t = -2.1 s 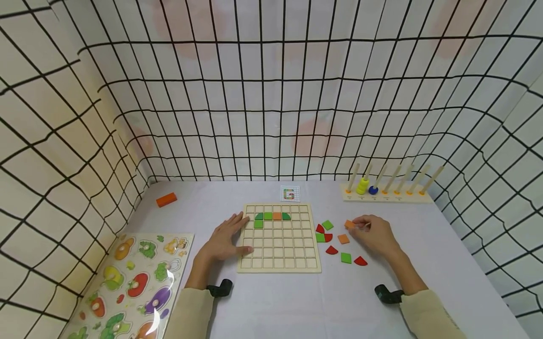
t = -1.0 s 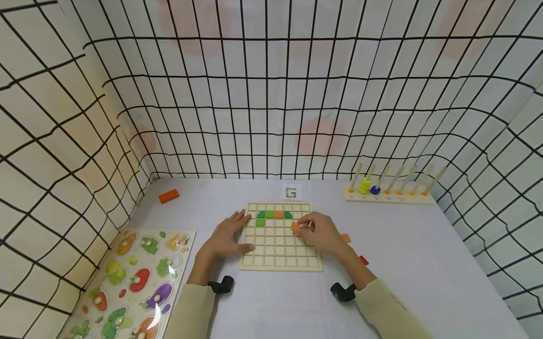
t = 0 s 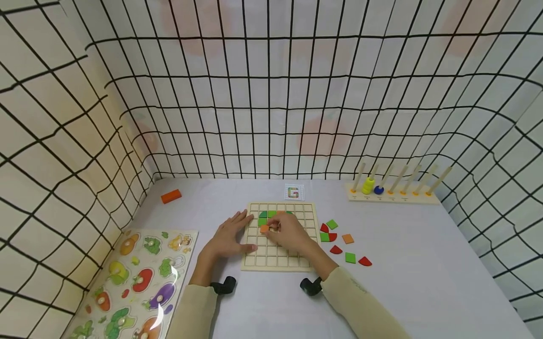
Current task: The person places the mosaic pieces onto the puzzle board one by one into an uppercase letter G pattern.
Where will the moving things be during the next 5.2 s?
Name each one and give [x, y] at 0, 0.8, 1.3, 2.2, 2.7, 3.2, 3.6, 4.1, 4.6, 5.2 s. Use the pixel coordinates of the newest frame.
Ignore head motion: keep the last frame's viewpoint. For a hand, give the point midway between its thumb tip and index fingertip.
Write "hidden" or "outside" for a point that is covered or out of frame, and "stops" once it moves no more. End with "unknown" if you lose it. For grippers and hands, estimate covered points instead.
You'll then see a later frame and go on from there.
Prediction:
light green square tile: [332, 224] [332, 224] [332, 224] [332, 224] [332, 224] [332, 226] [333, 226] [334, 225] [323, 224] [298, 227]
right hand: [269, 229] [267, 230] [267, 230] [304, 227] [334, 224] [337, 225] [340, 226] [340, 225] [328, 225] [303, 229]

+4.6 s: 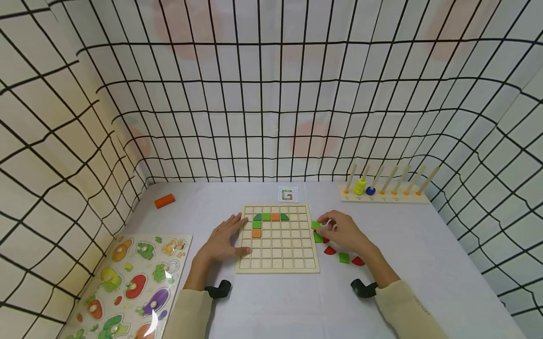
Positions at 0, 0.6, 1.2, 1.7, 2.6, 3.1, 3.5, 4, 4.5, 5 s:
light green square tile: [316, 225] [292, 229] [270, 235] [260, 240] stops
right hand: [321, 226] [296, 230] [275, 237] [265, 240] [261, 243] [265, 241] [285, 235] [317, 232] [331, 243] [333, 251]

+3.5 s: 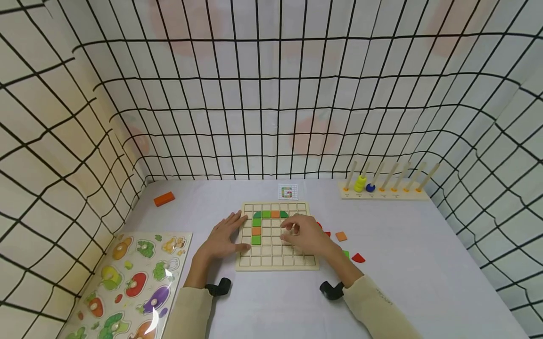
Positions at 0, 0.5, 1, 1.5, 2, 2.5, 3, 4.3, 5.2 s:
red quarter-circle tile: [330, 248] [330, 248] [330, 248] [329, 248] [328, 247] [327, 242] [315, 239] [261, 247] [257, 248]
right hand: [285, 232] [316, 229] [330, 240] [333, 248] [333, 249] [332, 246] [319, 242] [264, 250] [262, 250]

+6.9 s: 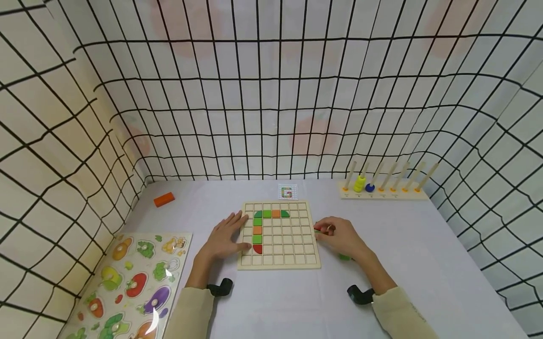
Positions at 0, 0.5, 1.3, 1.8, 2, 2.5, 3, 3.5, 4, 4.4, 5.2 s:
light green square tile: [317, 235] [319, 235] [320, 233] [314, 231] [308, 230] [289, 236] [275, 243] [269, 248] stops
right hand: [318, 231] [321, 235] [324, 234] [318, 233] [313, 232] [293, 239] [278, 244] [273, 249] [271, 250] [275, 246] [325, 234]

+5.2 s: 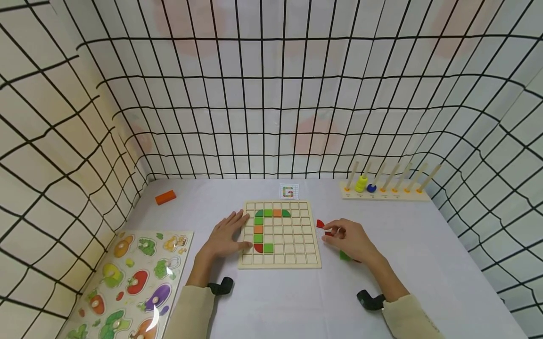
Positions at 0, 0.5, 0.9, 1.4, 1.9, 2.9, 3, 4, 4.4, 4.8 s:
orange square tile: [343, 236] [343, 236] [344, 236] [344, 236] [340, 234] [311, 236] [308, 236] [282, 248] stops
right hand: [326, 234] [344, 235] [348, 236] [349, 236] [345, 235] [315, 237] [313, 238] [286, 249] stops

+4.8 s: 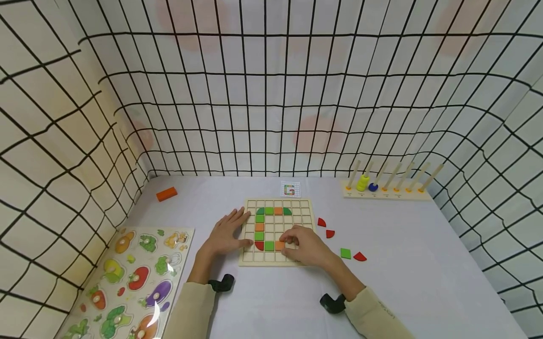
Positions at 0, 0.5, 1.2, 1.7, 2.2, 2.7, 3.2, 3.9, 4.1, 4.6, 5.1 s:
red quarter-circle tile: [330, 234] [330, 234] [330, 234] [330, 234] [330, 234] [330, 233] [325, 231] [303, 237] [297, 240] [289, 245] [290, 245]
right hand: [284, 247] [290, 243] [314, 232] [330, 231] [332, 234] [332, 234] [328, 232] [305, 239] [299, 241] [292, 245] [292, 246]

